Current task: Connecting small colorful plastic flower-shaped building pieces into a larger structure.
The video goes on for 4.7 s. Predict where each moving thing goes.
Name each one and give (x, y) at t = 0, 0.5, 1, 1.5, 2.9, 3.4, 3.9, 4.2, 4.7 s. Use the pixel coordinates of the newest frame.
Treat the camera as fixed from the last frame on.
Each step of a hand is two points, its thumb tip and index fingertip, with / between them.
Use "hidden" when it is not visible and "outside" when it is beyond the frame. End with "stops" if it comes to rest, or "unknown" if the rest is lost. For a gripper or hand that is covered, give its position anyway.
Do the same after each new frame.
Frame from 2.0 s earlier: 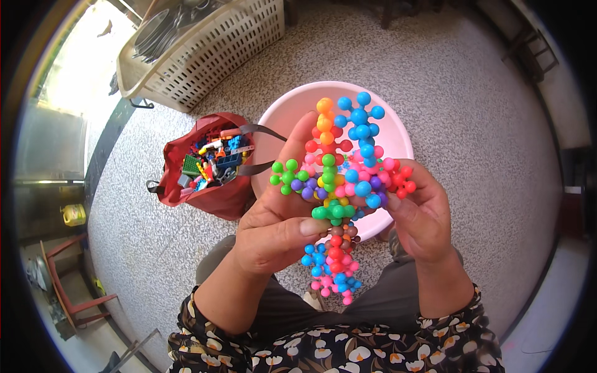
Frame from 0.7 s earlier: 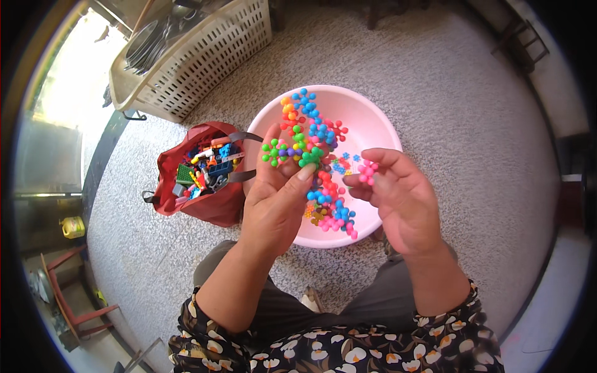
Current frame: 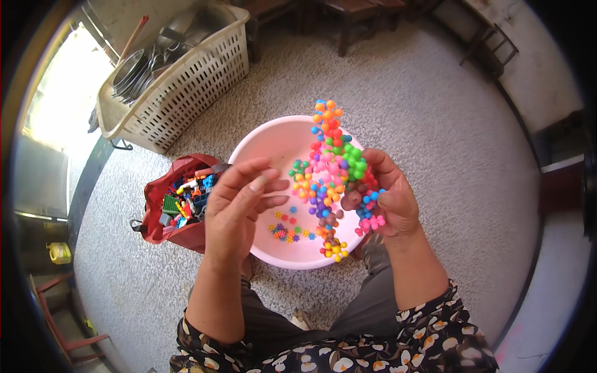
multicolored flower-piece structure: (334, 182) (339, 196) (333, 190) (304, 197) (299, 190) (295, 187) (284, 190) (278, 190) (274, 189)
pink flower piece: hidden hidden hidden hidden (324, 204) (305, 191) (291, 197) (282, 195) (276, 195)
left hand: (260, 182)/(270, 162) (284, 217)/(324, 172) (263, 210)/(305, 163) (242, 243)/(301, 176) (281, 218)/(310, 163) (287, 212)/(303, 160) (245, 178)/(286, 151) (242, 170)/(277, 152) (246, 174)/(273, 157)
right hand: (374, 204)/(359, 155) (385, 207)/(347, 164) (361, 177)/(321, 164) (346, 165)/(332, 154) (330, 217)/(339, 196) (310, 206)/(320, 190) (295, 211)/(303, 199) (289, 210)/(298, 201) (281, 205)/(288, 201)

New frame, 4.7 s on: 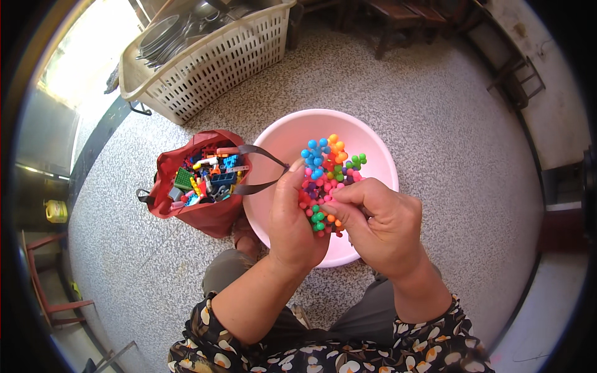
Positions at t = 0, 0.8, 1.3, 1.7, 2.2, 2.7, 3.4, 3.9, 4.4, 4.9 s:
multicolored flower-piece structure: (326, 185) (321, 185) (226, 173) (204, 198) (221, 202) (269, 200) (319, 181) (322, 180) (331, 186) (333, 190)
pink flower piece: (330, 191) (326, 189) (218, 178) (227, 183) (240, 191) (255, 200) (322, 182) (326, 185) (340, 197) (342, 202)
green flower piece: hidden hidden hidden hidden hidden hidden (396, 150) (367, 199) (355, 211) (354, 218)
orange flower piece: hidden hidden hidden hidden hidden hidden hidden (395, 217) (386, 228) hidden
left hand: (297, 163)/(329, 150) (281, 153)/(326, 141) (181, 149)/(229, 132) (167, 180)/(199, 153) (182, 179)/(226, 160) (208, 168)/(282, 153) (267, 151)/(333, 139) (280, 157)/(323, 139) (289, 168)/(331, 143) (282, 167)/(327, 142)
right hand: (333, 203)/(342, 200) (345, 204)/(345, 189) (346, 194)/(348, 195) (309, 221)/(307, 212) (299, 241)/(298, 238) (322, 213)/(320, 216) (397, 157)/(393, 151) (366, 210)/(372, 187) (359, 223)/(367, 201) (362, 231)/(368, 212)

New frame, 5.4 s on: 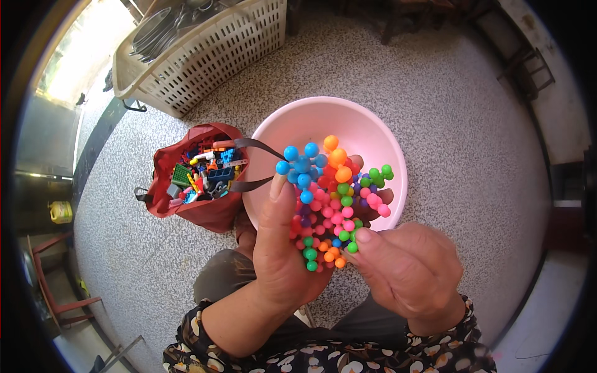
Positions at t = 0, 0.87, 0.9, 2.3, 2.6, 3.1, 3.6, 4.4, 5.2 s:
multicolored flower-piece structure: (328, 205) (322, 196) (320, 195) (309, 201) (315, 203) (307, 201) (312, 217) (288, 210) (311, 218)
pink flower piece: (339, 218) (326, 204) (323, 202) (318, 211) (325, 211) (300, 205) hidden hidden hidden
green flower piece: (353, 237) (339, 227) (336, 225) (329, 231) (336, 231) (307, 226) (299, 249) (298, 249) (326, 248)
orange flower piece: hidden (423, 230) (424, 226) (354, 245) (359, 244) (319, 250) (305, 275) (316, 263) (350, 255)
brown flower piece: hidden hidden hidden (388, 269) (394, 266) hidden hidden (406, 225) (376, 229)
pink flower piece: hidden (420, 251) (421, 246) (378, 264) (382, 261) (400, 223) (412, 193) (405, 244) (408, 253)
left hand: (260, 180)/(327, 145) (263, 166)/(332, 145) (253, 165)/(327, 140) (233, 180)/(305, 133) (240, 182)/(315, 136) (239, 161)/(320, 138) (240, 167)/(334, 159) (193, 183)/(285, 156) (185, 239)/(302, 159)
right hand: (351, 258)/(363, 239) (397, 248)/(389, 206) (413, 239)/(397, 198) (336, 261)/(363, 239) (340, 255)/(366, 235) (411, 243)/(405, 193) (433, 166)/(407, 157) (423, 221)/(398, 197) (369, 251)/(388, 218)

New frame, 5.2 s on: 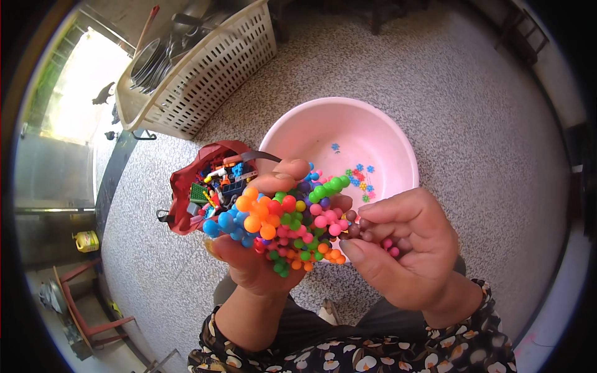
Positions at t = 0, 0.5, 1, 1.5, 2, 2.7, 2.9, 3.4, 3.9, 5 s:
multicolored flower-piece structure: (289, 222) (286, 216) (292, 225) (298, 230) (292, 215) hidden (85, 179) (284, 213) (326, 224) (315, 247)
green flower piece: (306, 248) (304, 243) (320, 251) (322, 254) hidden hidden hidden hidden hidden hidden
orange flower piece: (330, 254) (324, 252) (334, 252) (336, 256) (324, 245) (313, 261) (309, 266) (300, 278) (330, 292) hidden
brown flower piece: (355, 227) (352, 239) (361, 234) (364, 236) (337, 220) (320, 237) (314, 243) (301, 256) (323, 279) (345, 300)
pink flower piece: (391, 247) (391, 254) (396, 248) (397, 252) (382, 230) (336, 176) (353, 158) (410, 218) (398, 279) (405, 268)
left hand: (188, 250)/(275, 171) (196, 225)/(276, 160) (205, 265)/(290, 188) (226, 274)/(301, 199) (231, 223)/(298, 170) unknown
right hand: (352, 248)/(366, 214) (353, 263)/(367, 219) (348, 250)/(368, 219) (350, 252)/(368, 229) (352, 233)/(360, 203) (343, 170)/(335, 164) (360, 154)/(350, 153) (416, 218)/(413, 189) (392, 295)/(401, 264) (397, 278)/(411, 256)

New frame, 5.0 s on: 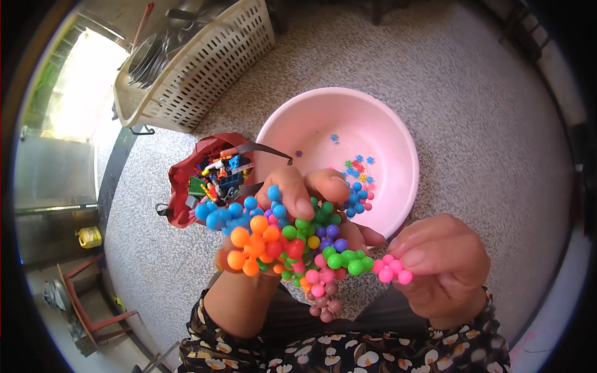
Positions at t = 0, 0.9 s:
multicolored flower-piece structure: (294, 244) (323, 234)
brown flower piece: (325, 301) (346, 278)
pink flower piece: (392, 269) (389, 244)
left hand: (211, 223)/(303, 193) (302, 236)/(348, 203)
right hand: (383, 279)/(398, 258) (396, 259)/(400, 250)

